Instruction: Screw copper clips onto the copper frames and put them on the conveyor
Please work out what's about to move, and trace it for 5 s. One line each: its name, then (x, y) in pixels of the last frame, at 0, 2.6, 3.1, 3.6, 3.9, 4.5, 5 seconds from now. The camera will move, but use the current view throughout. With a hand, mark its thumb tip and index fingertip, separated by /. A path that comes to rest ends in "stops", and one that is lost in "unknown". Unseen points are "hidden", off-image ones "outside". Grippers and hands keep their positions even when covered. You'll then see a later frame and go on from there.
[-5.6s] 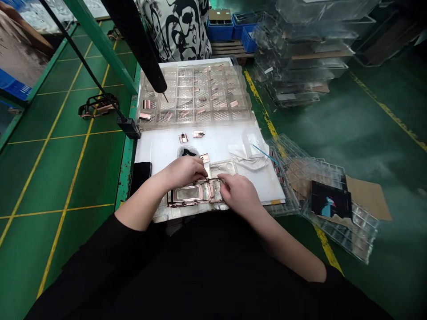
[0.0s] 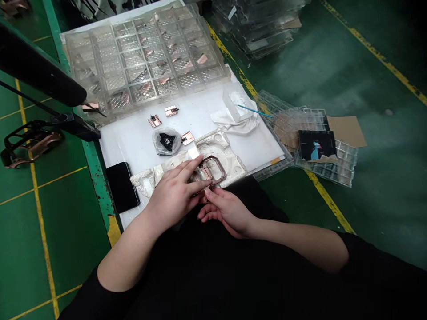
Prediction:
copper car-body frame: (199, 176) (179, 191) (187, 184) (190, 182) stops
black electric screwdriver: (40, 67) hidden (280, 155) (257, 166) (250, 177) (246, 195) (267, 160)
left hand: (201, 192)/(209, 182) (215, 208)/(218, 207) (216, 196)/(203, 183) (214, 189)/(205, 195) (212, 190)/(207, 194) (207, 191)/(208, 198) (214, 190)/(207, 194)

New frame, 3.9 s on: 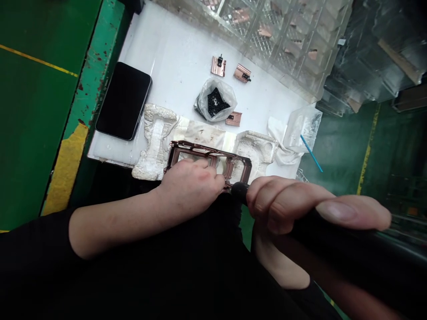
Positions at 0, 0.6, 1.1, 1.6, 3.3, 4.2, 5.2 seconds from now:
left hand: (220, 187)/(211, 186) (215, 185)/(210, 192) (222, 189)/(211, 186) (213, 95)/(206, 96) (243, 205)/(249, 194) (220, 154)/(222, 158) (223, 154)/(222, 158)
right hand: (328, 251)/(327, 219) outside/(295, 269) (345, 264)/(333, 228) unknown

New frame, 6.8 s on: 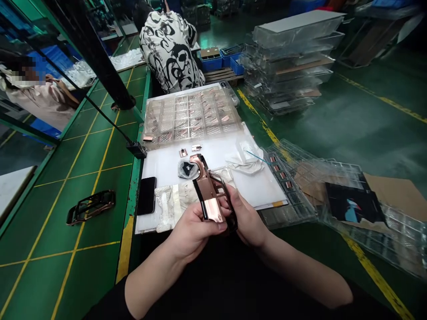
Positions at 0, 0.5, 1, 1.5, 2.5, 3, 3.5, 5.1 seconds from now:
copper car-body frame: (212, 194) (190, 191) (153, 229) (121, 245) outside stops
copper car-body frame: (91, 207) (91, 207) (91, 207) (91, 207) (89, 226) (98, 220) (112, 212) (191, 202)
thin blue brush: (256, 156) (256, 156) (256, 156) (256, 156) (256, 156) (256, 156) (258, 146) hidden
left hand: (229, 227)/(226, 213) (188, 216)/(200, 189) (161, 219)/(188, 211) (146, 228)/(181, 218) (85, 238)/(70, 247) unknown
right hand: (232, 190)/(215, 185) (209, 217)/(206, 183) (175, 254)/(166, 243) (163, 262)/(159, 261) (212, 219)/(206, 215) (273, 162)/(282, 152) (263, 147)/(261, 146) unknown

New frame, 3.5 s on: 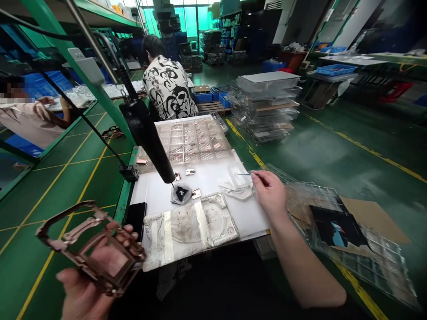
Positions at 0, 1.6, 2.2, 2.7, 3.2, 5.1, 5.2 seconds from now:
copper car-body frame: (93, 249) (190, 234) (193, 232) (196, 235) (177, 240) (184, 231) (185, 230)
thin blue brush: (248, 174) hidden hidden (240, 229) (266, 190) (248, 181) (248, 181)
left hand: (82, 263)/(112, 224) (199, 290)/(196, 216) (202, 289)/(195, 204) (205, 294)/(196, 207) (170, 234)/(184, 229) unknown

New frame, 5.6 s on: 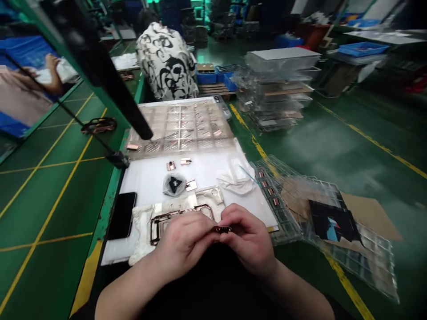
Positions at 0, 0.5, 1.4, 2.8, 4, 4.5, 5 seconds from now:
copper car-body frame: (180, 222) (179, 226) (181, 226) (187, 230) (183, 224) (183, 224) (195, 224)
small copper clip: (222, 229) (186, 204) (197, 206) hidden hidden hidden hidden
small copper clip: (133, 147) (133, 147) (133, 147) (133, 147) (201, 233) (205, 296) (198, 242)
left hand: (219, 234)/(223, 235) (174, 205)/(182, 206) (187, 202)/(188, 210) (172, 240)/(179, 215) (187, 251)/(189, 250) (203, 304)/(207, 292) (190, 245)/(199, 222)
right hand: (219, 236)/(219, 228) (205, 210)/(202, 203) (208, 208)/(205, 206) unknown

